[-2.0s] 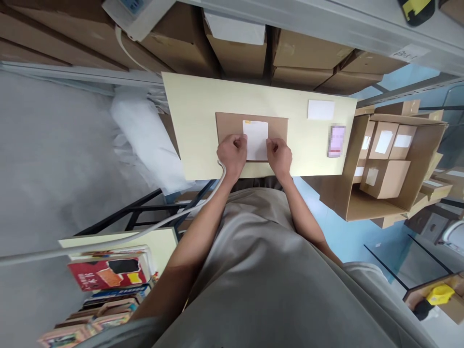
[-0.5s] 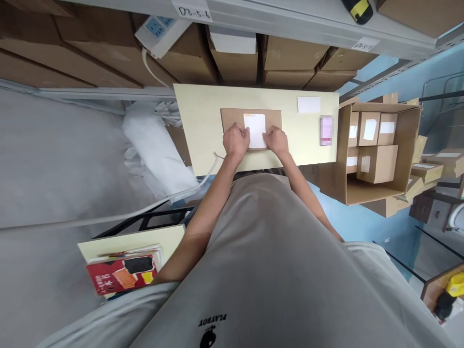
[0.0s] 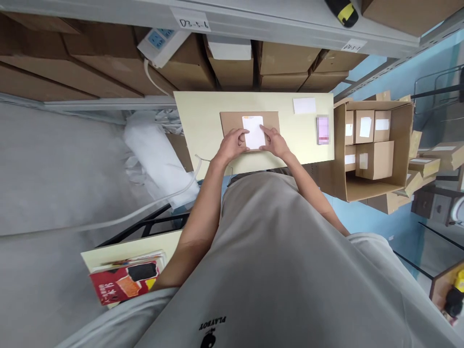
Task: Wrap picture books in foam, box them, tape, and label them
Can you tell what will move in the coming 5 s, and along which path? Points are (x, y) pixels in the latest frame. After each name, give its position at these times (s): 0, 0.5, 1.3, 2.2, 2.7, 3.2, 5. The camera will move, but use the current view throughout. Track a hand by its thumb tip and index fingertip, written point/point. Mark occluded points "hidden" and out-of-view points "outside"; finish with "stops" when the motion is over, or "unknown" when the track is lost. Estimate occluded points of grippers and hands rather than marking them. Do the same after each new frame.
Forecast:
small taped cardboard box: (249, 130) (249, 130) (249, 130) (249, 130) (291, 146) (287, 146) (357, 181)
right hand: (262, 146)/(260, 125) (261, 150)/(256, 143) (262, 157)/(257, 144) (269, 156)/(280, 143) (308, 152)/(318, 139) (326, 133)/(324, 125) (369, 175)/(373, 173)

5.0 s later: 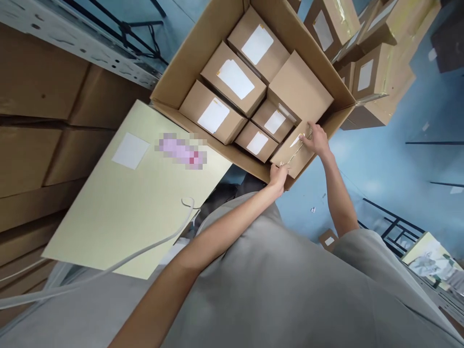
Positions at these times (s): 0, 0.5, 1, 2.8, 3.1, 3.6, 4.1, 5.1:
small taped cardboard box: (294, 150) (287, 152) (283, 153) (275, 118) (272, 124) stops
right hand: (298, 134)/(307, 121) (291, 144)/(296, 130) (288, 142)/(296, 132) (277, 139)/(279, 142) (275, 148)/(278, 149) (192, 202)/(197, 189) outside/(162, 342) outside

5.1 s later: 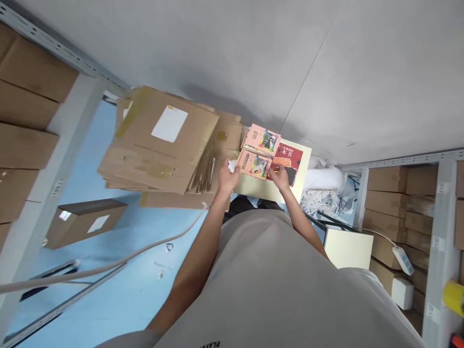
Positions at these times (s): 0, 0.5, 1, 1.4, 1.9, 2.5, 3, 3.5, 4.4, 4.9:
pink picture book: (256, 164) (247, 162) (262, 151) (321, 231) (389, 339) outside outside outside outside outside
left hand: (240, 165)/(233, 156) (243, 165)/(243, 158) (251, 172)/(251, 167) (308, 215)/(304, 211) (362, 293)/(356, 285) (369, 335)/(370, 323) (368, 323)/(360, 309) (377, 336)/(372, 329) (376, 329)/(365, 309) (370, 328)/(366, 311)
right hand: (266, 166)/(271, 166) (269, 148)/(274, 155) (282, 159)/(283, 170) (313, 233)/(307, 236) (361, 324)/(355, 315) (369, 342)/(363, 334) (370, 339)/(361, 325) (382, 340)/(371, 320) (378, 343)/(368, 322) (374, 343)/(366, 329)

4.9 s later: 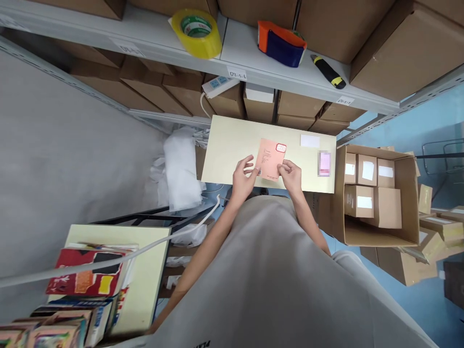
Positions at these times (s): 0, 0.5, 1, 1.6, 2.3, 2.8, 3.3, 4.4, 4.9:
pink picture book: (270, 159) (262, 156) (270, 161) (264, 164) (259, 156) (255, 146) (279, 145) (248, 161) (225, 135)
left hand: (262, 166)/(258, 159) (260, 165)/(257, 163) (257, 166)/(253, 158) (251, 166)/(249, 166) (246, 157)/(245, 157) (242, 141)/(248, 141) (278, 160)/(286, 154) (244, 167)/(241, 161) (217, 154)/(212, 145)
right hand: (275, 163)/(274, 162) (268, 165)/(269, 161) (277, 165)/(271, 165) (273, 163)/(267, 162) (267, 159)/(266, 160) (268, 150)/(266, 151) (264, 151)/(261, 153) (252, 169)/(251, 163) (232, 149)/(236, 145)

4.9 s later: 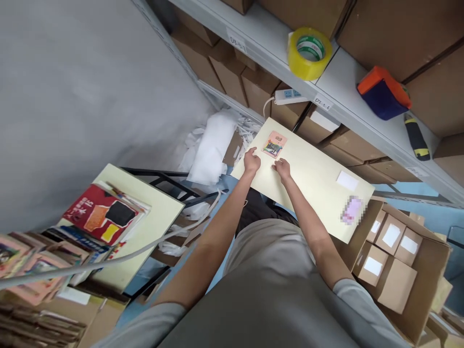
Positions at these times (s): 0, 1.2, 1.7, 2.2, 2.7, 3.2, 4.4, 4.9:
white foam sheet: hidden hidden hidden hidden (197, 166) (211, 154) (280, 162) (280, 163)
right hand: (273, 160)/(277, 156) (207, 160)/(209, 160) (216, 158)/(219, 157) (225, 156)/(227, 152) (185, 162)/(190, 163) (201, 140)/(207, 144) (307, 177)/(308, 174) (305, 173)/(310, 167)

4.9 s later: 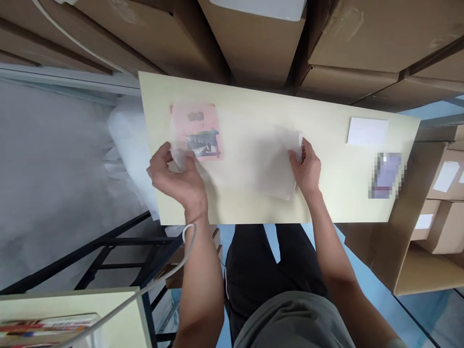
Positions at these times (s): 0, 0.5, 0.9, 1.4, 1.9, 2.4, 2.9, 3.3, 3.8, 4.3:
pink picture book: (198, 131) (198, 131) (198, 131) (198, 131) (198, 131) (198, 131) (198, 131) (198, 131) (195, 128) (47, 154)
white foam sheet: (239, 155) (290, 156) (305, 169) (295, 162) (274, 166) (282, 167) stops
left hand: (193, 151)/(166, 143) (309, 192)/(315, 188) (265, 166)/(251, 153) (227, 159)/(220, 155) (206, 166)/(195, 156) (193, 154)/(171, 143) (147, 158)/(134, 140) (185, 164)/(180, 148) (189, 151)/(184, 145) (79, 183)/(74, 188)
right hand: (292, 153)/(296, 137) (303, 175)/(308, 152) (359, 173)/(362, 166) (384, 172)/(385, 164) (317, 171)/(326, 154) (228, 175)/(223, 159) (231, 176)/(225, 160) (231, 176)/(225, 160) stops

